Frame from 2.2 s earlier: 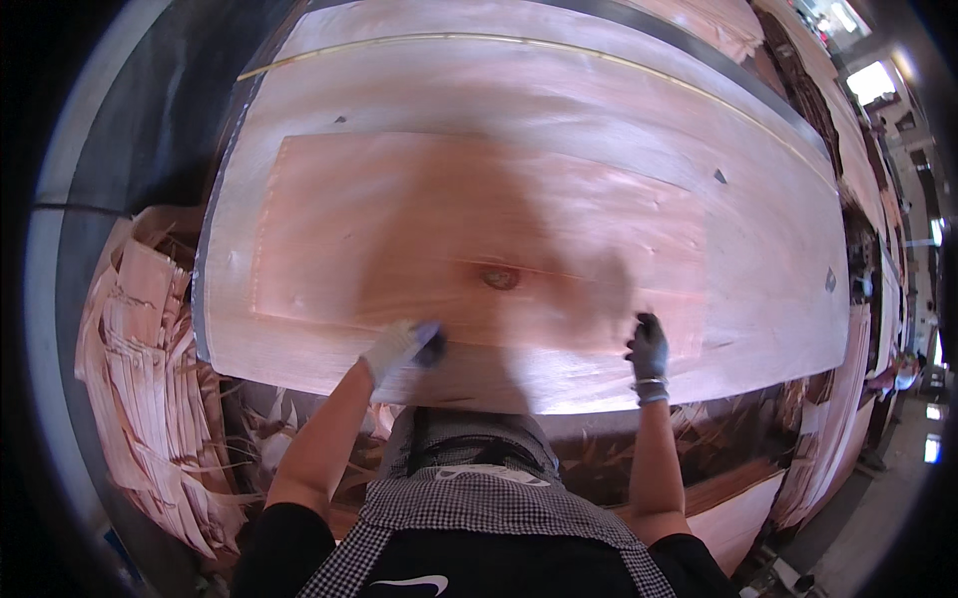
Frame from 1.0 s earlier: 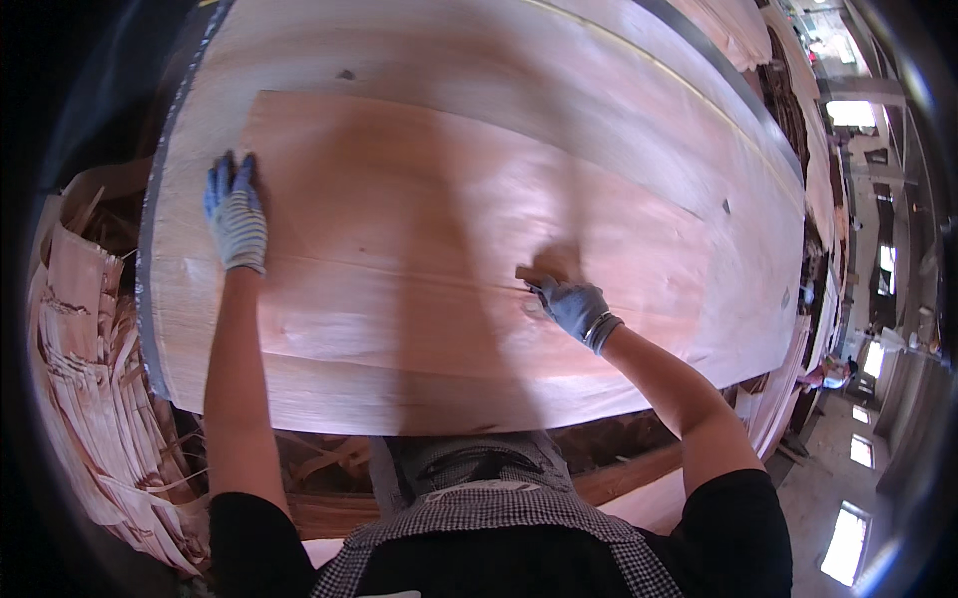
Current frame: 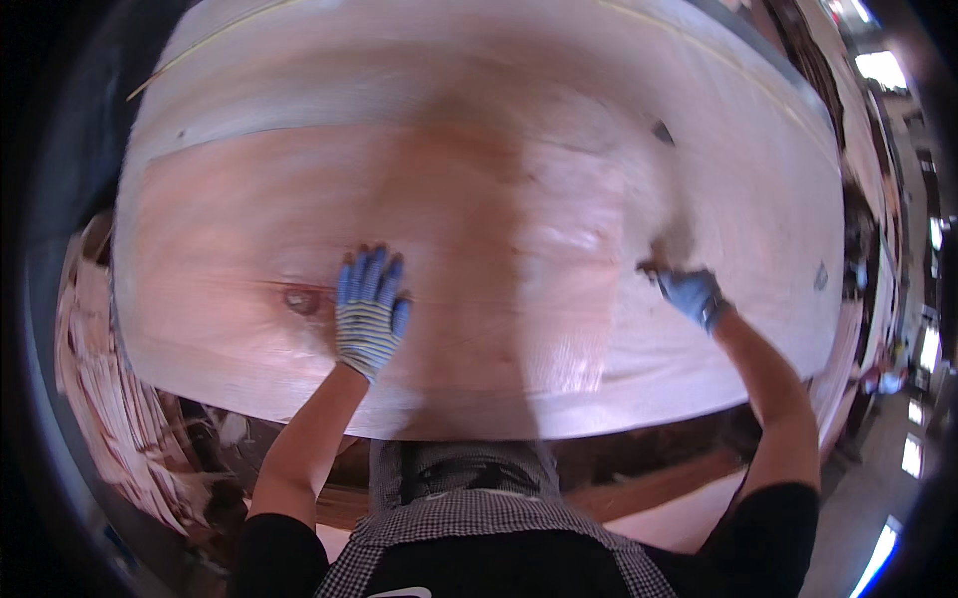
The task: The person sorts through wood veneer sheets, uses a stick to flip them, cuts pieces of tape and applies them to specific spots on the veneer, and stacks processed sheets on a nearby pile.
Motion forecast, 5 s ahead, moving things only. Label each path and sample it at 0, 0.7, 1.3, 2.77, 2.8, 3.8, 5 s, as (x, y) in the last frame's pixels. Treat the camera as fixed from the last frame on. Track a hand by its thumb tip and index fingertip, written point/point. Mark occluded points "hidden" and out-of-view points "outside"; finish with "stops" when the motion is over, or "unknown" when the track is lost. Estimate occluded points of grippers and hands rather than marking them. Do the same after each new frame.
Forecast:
small dark knife: (648, 269) (303, 170) (351, 142) (629, 110) (640, 91) (362, 225) (427, 191)
large veneer sheet with a dark knot: (382, 262) (382, 262) (382, 262) (379, 263) (380, 263) (315, 265) (325, 283)
wedge-shaped veneer piece: hidden hidden hidden hidden hidden (147, 248) (146, 220)
left hand: (403, 298)/(396, 260) (171, 215)/(156, 192) (169, 226)/(151, 199) (382, 180)/(368, 155) (383, 181)/(368, 157) (155, 365)/(146, 355) (213, 330)/(208, 314)
right hand: (665, 276)/(663, 266) (308, 179)/(307, 169) (340, 149)/(340, 135) (620, 136)/(628, 142) (619, 127)/(628, 135) (367, 244)/(362, 230) (408, 207)/(424, 207)

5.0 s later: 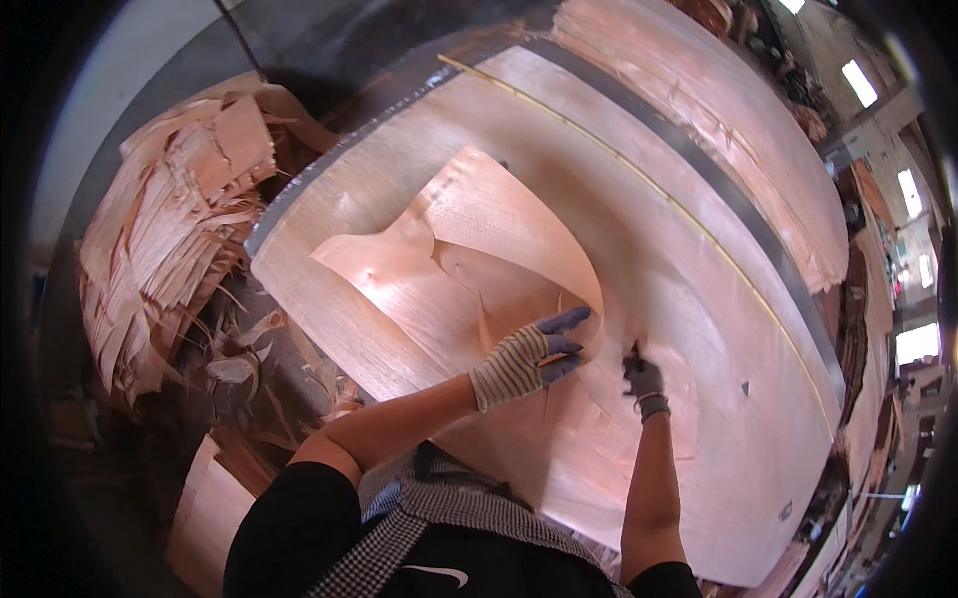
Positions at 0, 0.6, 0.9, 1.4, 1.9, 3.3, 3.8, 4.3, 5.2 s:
small dark knife: (635, 353) (535, 307) (574, 321) (580, 200) (550, 187) (544, 217) (547, 184) (531, 165) (562, 186)
wedge-shaped veneer piece: (509, 224) (462, 246) (466, 297) (504, 188) (507, 193) (513, 194) (515, 193) (506, 184) (200, 288)
left hand: (569, 364)/(571, 352) (415, 226)/(398, 182) (373, 264)/(375, 259) (410, 198)/(420, 160) (475, 167)/(481, 157) (483, 172)/(475, 136) (487, 174)/(488, 140) (485, 172)/(486, 138) (240, 379)/(227, 376)
right hand: (622, 356)/(622, 359) (532, 313)/(537, 319) (573, 324)/(577, 331) (581, 209)/(586, 214) (555, 192)/(557, 192) (540, 210)/(546, 211) (548, 193)/(553, 189) (524, 179)/(535, 179) (544, 194)/(546, 198)

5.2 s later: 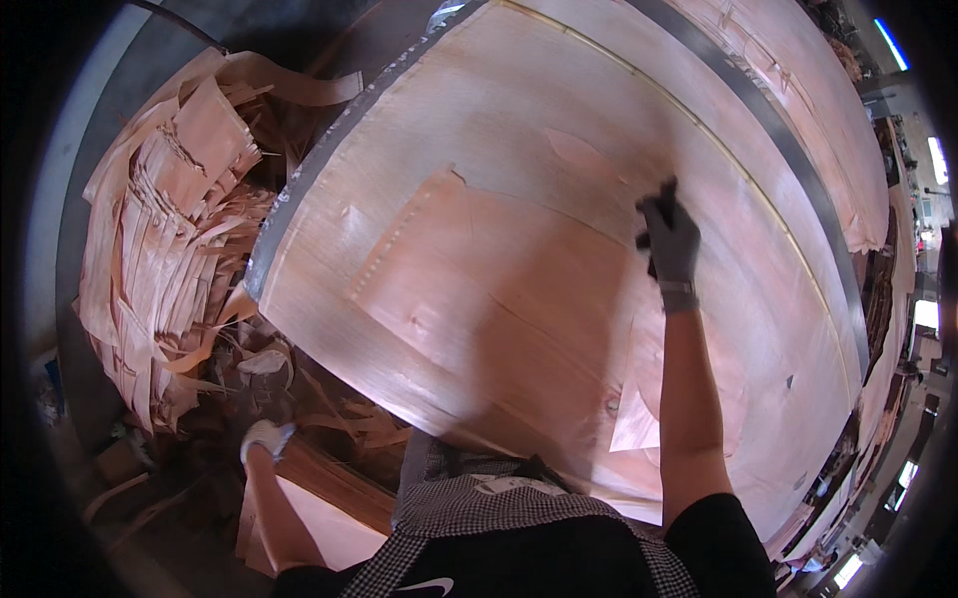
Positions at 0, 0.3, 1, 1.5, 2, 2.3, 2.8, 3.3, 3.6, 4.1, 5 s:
small dark knife: (668, 194) (659, 387) (635, 480) (652, 512) (717, 586) (749, 567) (769, 503) (772, 478) (777, 482) (786, 467) (803, 396)
large veneer sheet with a dark knot: (546, 329) (546, 329) (569, 364) (586, 436) (665, 528) (716, 500) (755, 484) (768, 489) (777, 483) (778, 444) (797, 407)
left hand: (290, 423)/(275, 416) (385, 283)/(368, 244) (497, 375)/(501, 365) (498, 477)/(506, 468) (652, 524)/(654, 514) (744, 468)/(748, 458) (771, 478)/(771, 470) (788, 471)/(789, 464) (789, 468)/(789, 461) (797, 414)/(816, 403) (778, 380)/(786, 364)
right hand: (647, 204)/(644, 203) (654, 389)/(655, 381) (633, 479)/(658, 462) (654, 514)/(659, 511) (720, 588)/(723, 585) (750, 568)/(748, 569) (765, 508)/(775, 498) (772, 480)/(771, 478) (776, 483)/(775, 480) (786, 468)/(782, 469) (802, 399)/(802, 396)

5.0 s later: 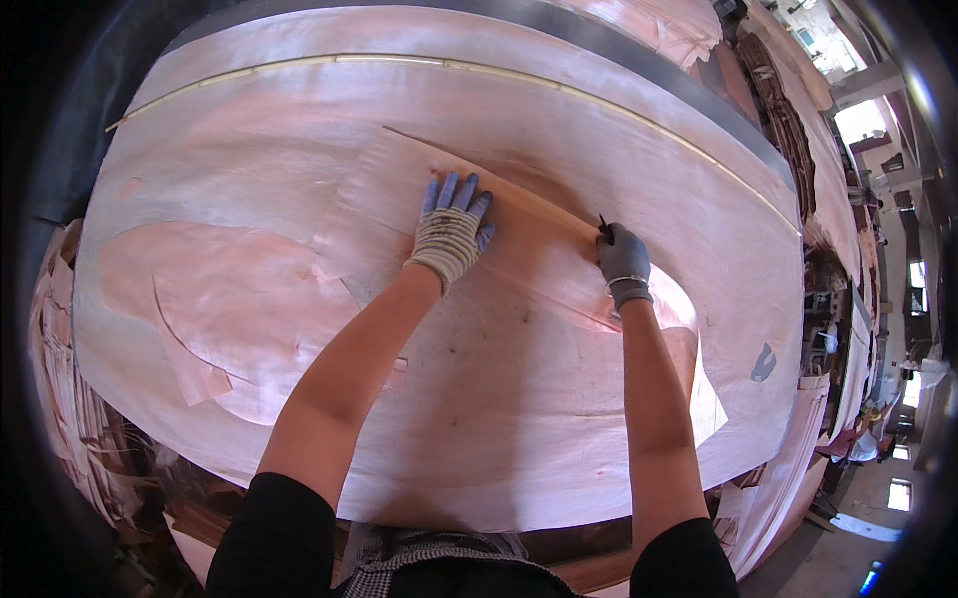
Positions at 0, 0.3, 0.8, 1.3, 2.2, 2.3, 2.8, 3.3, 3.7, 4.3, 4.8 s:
small dark knife: (605, 229) (558, 243) (467, 245) (553, 231) (682, 286) (663, 321) (646, 533) outside (287, 520) (207, 292) (227, 292)
large veneer sheet with a dark knot: (531, 247) (491, 217) (491, 217) (491, 217) (559, 258) (544, 251) (543, 427) outside (236, 543) (231, 438) (231, 438)
small triangular veneer offcut: (192, 366) (192, 366) (192, 366) (192, 366) (192, 366) (192, 366) (192, 366) (192, 366) (192, 366) (183, 297) (202, 288)
left hand: (489, 229)/(486, 196) (419, 181)/(420, 156) (419, 182)/(422, 155) (490, 240)/(492, 225) (498, 231)/(501, 221) (489, 228)/(491, 221) (542, 323)/(549, 291) outside (264, 581)/(266, 582) (230, 567)/(210, 554) (183, 531)/(186, 527)
right hand: (604, 233)/(607, 230) (540, 250)/(546, 254) (471, 252)/(478, 244) (562, 236)/(557, 226) (669, 298)/(680, 299) (658, 340)/(664, 348) (617, 530)/(615, 535) outside (290, 531)/(291, 517) (206, 301)/(215, 274) (225, 305)/(233, 289)

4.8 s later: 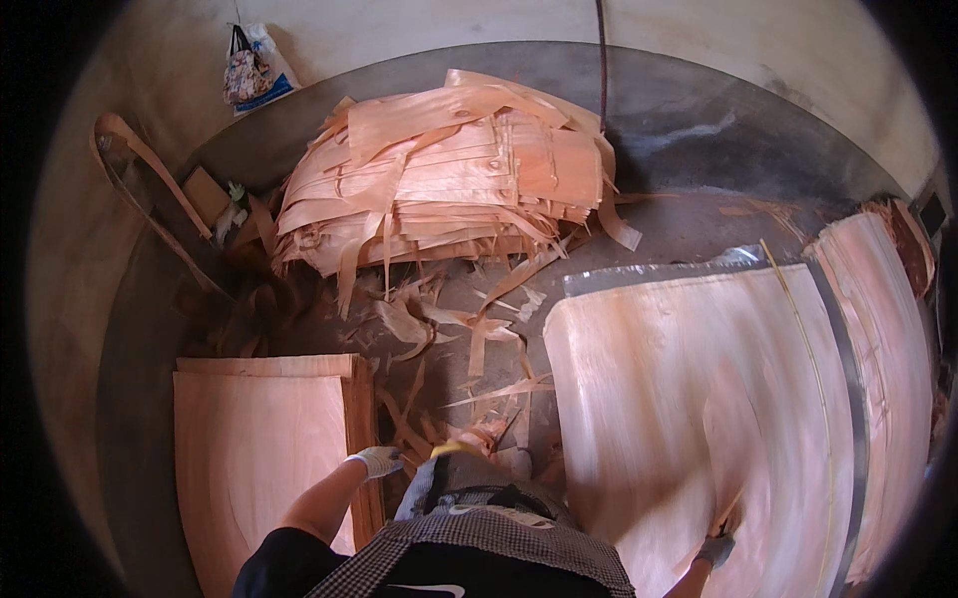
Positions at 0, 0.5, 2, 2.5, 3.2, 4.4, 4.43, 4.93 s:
small dark knife: (723, 529) (613, 421) outside hidden hidden hidden hidden hidden
small triangular veneer offcut: (726, 513) (622, 375) hidden hidden hidden hidden hidden hidden
tapered veneer sheet with a knot hole: (427, 117) (427, 117) (471, 505) outside outside hidden hidden hidden
left hand: (401, 466)/(398, 458) (386, 253)/(382, 247) (474, 444)/(548, 430) outside unknown
right hand: (714, 531)/(724, 532) (614, 413)/(615, 422) outside unknown

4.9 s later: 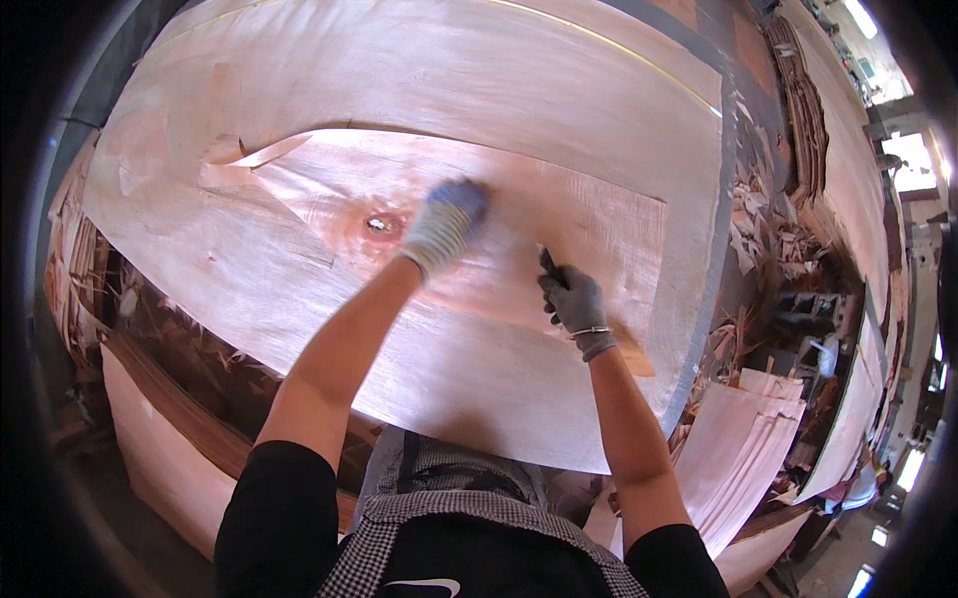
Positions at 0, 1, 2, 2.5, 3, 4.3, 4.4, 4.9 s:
small dark knife: (549, 265) (528, 302) (641, 329) (654, 285) (566, 247) (117, 156) hidden hidden
tapered veneer sheet with a knot hole: (464, 232) (464, 232) (464, 232) (490, 237) (395, 237) (155, 338) stops
left hand: (466, 207)/(475, 192) (499, 231)/(502, 206) (497, 235)/(503, 203) (492, 237)/(498, 202) (319, 325)/(275, 293) unknown
right hand: (566, 278)/(565, 278) (553, 304)/(542, 294) (645, 341)/(652, 337) (650, 303)/(647, 294) (569, 254)/(574, 249) (113, 167)/(116, 158) (77, 126)/(85, 114) unknown

